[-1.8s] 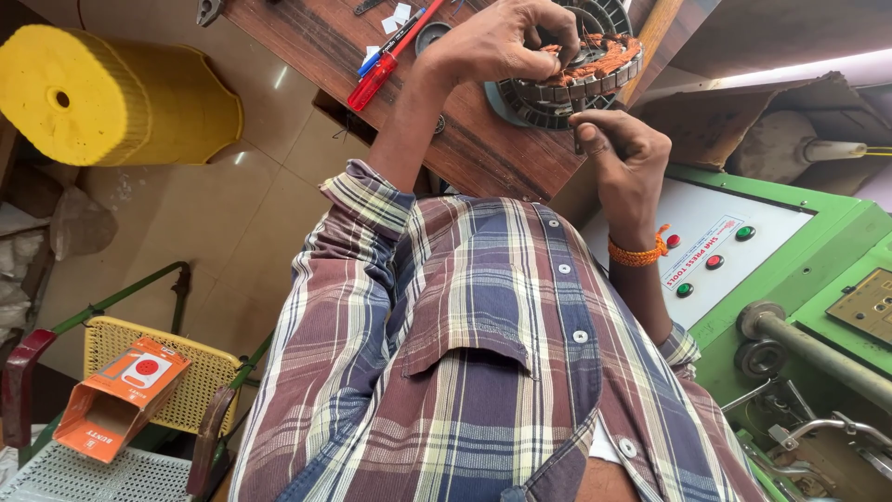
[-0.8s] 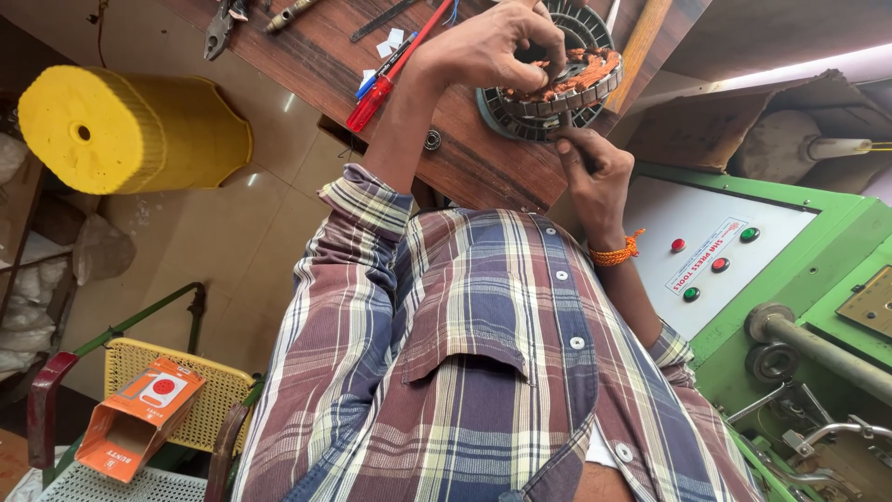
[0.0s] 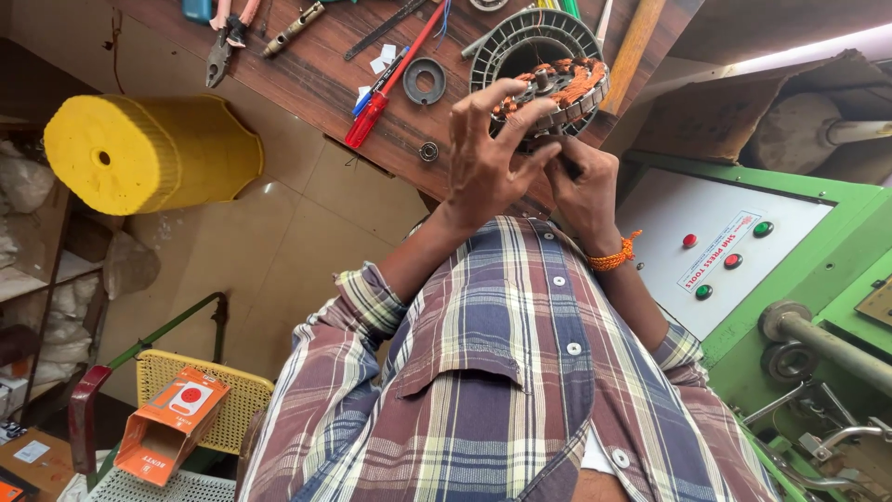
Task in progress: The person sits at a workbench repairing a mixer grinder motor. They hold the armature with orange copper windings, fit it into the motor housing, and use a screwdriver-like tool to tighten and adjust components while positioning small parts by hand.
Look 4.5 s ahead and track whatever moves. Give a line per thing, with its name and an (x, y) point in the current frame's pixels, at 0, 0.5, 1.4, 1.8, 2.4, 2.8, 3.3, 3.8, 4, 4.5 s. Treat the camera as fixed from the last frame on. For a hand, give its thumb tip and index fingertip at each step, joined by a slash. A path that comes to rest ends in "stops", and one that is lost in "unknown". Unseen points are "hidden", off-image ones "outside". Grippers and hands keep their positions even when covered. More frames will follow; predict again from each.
motor armature with orange copper windings and steel shaft: (552, 100) (551, 101) (559, 103) (565, 106) (575, 119) (565, 116) (569, 125) stops
left hand: (558, 141)/(547, 96) (553, 131)/(549, 101) (564, 141)/(550, 87) (566, 144)/(553, 112) (578, 150)/(569, 126) (581, 164)/(556, 131) (578, 160)/(558, 136) (593, 159)/(554, 143) (570, 118)/(547, 102) (567, 112)/(567, 107)
right hand: (544, 151)/(542, 141) (545, 157)/(542, 147) (571, 168)/(564, 159) (618, 164)/(614, 160) (620, 81)/(623, 78) (577, 84)/(591, 68) (596, 97)/(612, 86) (578, 86)/(587, 72) (587, 83)/(594, 67) (585, 128)/(606, 124)

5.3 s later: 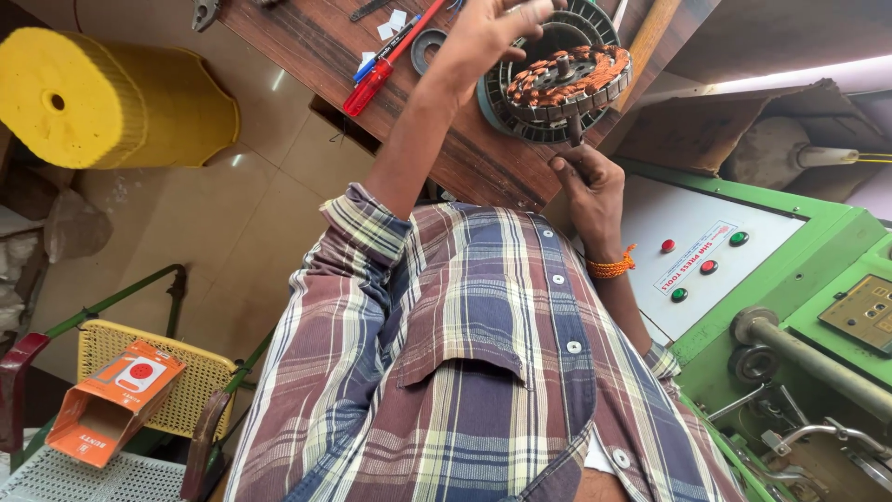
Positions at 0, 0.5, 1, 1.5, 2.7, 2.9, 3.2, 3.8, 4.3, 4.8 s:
motor armature with orange copper windings and steel shaft: (569, 82) (556, 86) (560, 92) (555, 83) (563, 65) (570, 66) (561, 69) (563, 82) (541, 80) (544, 85)
left hand: (546, 9)/(555, 6) (509, 42)/(499, 31) (572, 128)/(568, 95) (564, 117)/(565, 77) (542, 62)/(558, 52) (561, 76)/(574, 42) (570, 106)/(573, 60) (573, 105)/(560, 65) (553, 75)/(550, 52) (522, 77)/(523, 87)
right hand: (552, 163)/(553, 166) (565, 156)/(565, 163) (612, 158)/(612, 152) (602, 54)/(610, 53) (541, 125)/(551, 129) (557, 144)/(558, 146) (605, 142)/(611, 133) (578, 30)/(594, 20) (559, 32)/(576, 31) (529, 128)/(541, 130)

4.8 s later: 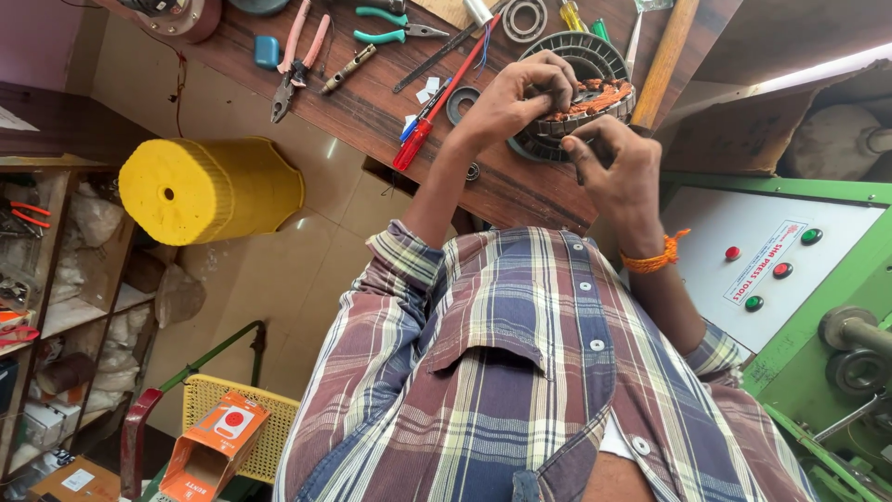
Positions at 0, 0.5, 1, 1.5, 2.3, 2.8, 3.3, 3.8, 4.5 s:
motor armature with orange copper windings and steel shaft: (577, 106) (574, 105) (574, 113) (574, 123) stops
left hand: (557, 102)/(559, 110) (573, 124)/(571, 96) (584, 136)/(573, 109) (599, 122)/(577, 108) (565, 121)/(569, 115) (586, 145)/(572, 115) (597, 145)/(571, 120) (569, 122)/(569, 113) (572, 120)/(570, 111)
right hand: (567, 141)/(578, 141) (606, 149)/(604, 151) (616, 107)/(625, 105) (596, 77)/(606, 74) (564, 159)/(571, 157) (638, 154)/(643, 150) (592, 85)/(596, 77) (587, 129)/(599, 125) (572, 159)/(578, 162)

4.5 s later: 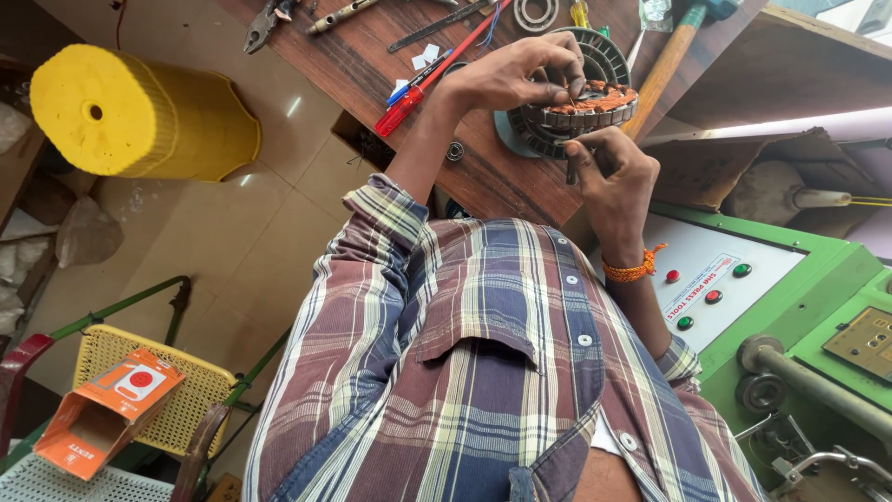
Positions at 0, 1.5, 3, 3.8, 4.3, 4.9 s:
left hand: (575, 103)/(574, 94) (561, 98)/(572, 87) (614, 94)/(600, 60) (575, 95)/(583, 88) (600, 135)/(605, 87) (615, 123)/(600, 91)
right hand: (569, 142)/(575, 147) (565, 143)/(562, 142) (620, 59)/(633, 58) (575, 148)/(574, 148) (638, 149)/(642, 143) (619, 63)/(623, 54)

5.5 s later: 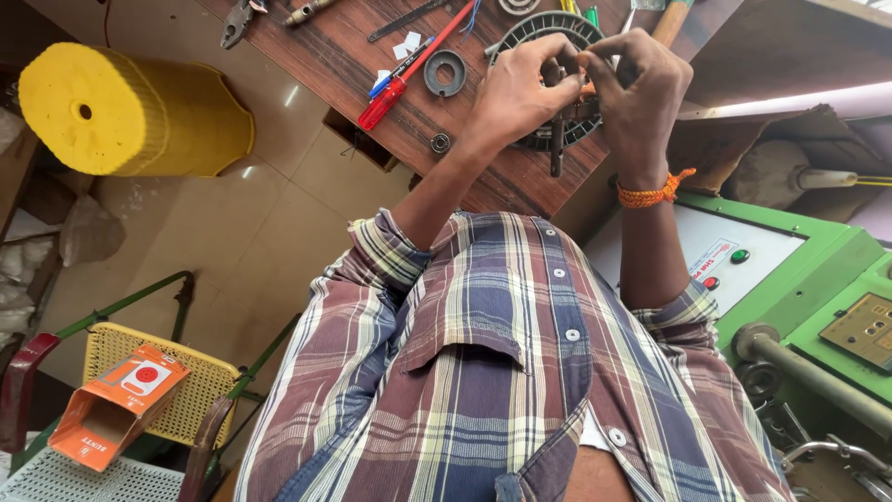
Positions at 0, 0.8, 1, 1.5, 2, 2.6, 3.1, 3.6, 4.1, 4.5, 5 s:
left hand: (582, 83)/(570, 68) (553, 96)/(562, 85) (560, 107)/(562, 77) (570, 123)/(563, 93) (580, 76)/(570, 58) (558, 97)/(569, 87) (576, 134)/(577, 89) (581, 120)/(573, 89) (582, 78)/(577, 62) (564, 93)/(572, 92) (551, 96)/(563, 83)
right hand: (587, 56)/(595, 52) (550, 141)/(553, 139) (579, 140)/(579, 139) (600, 100)/(612, 102) (586, 51)/(591, 46) (546, 134)/(552, 133) (604, 141)/(602, 134) (603, 59)/(608, 60) (592, 56)/(608, 51) (576, 113)/(590, 109) (551, 133)/(556, 133)

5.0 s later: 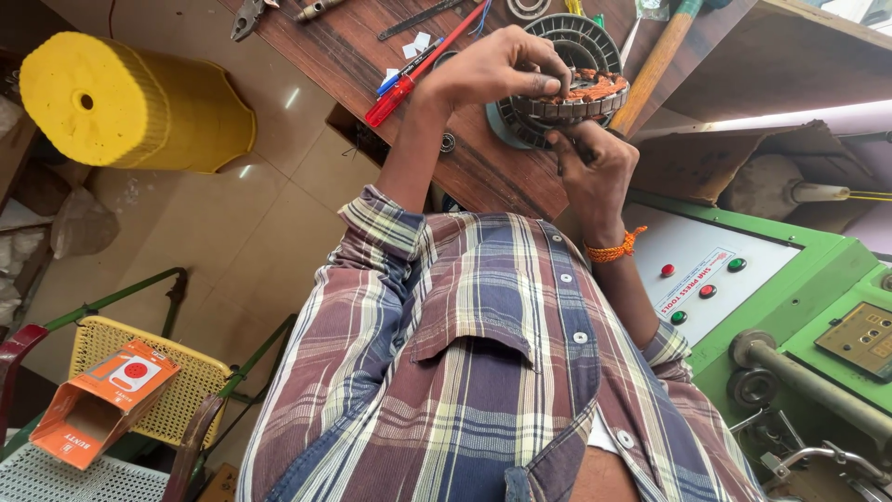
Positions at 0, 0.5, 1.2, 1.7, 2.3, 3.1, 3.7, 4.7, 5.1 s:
left hand: (556, 97)/(567, 86) (588, 127)/(568, 94) (590, 92)/(568, 85) (550, 107)/(557, 99) (584, 136)/(581, 100) (593, 89)/(586, 64) (556, 109)/(567, 97) (585, 141)/(578, 98) (582, 134)/(575, 104)
right hand: (554, 134)/(560, 135) (620, 140)/(627, 134) (596, 64)/(607, 64) (555, 144)/(566, 142) (627, 151)/(630, 143) (602, 54)/(610, 47) (583, 137)/(596, 129) (604, 160)/(609, 151) (604, 90)/(609, 89)

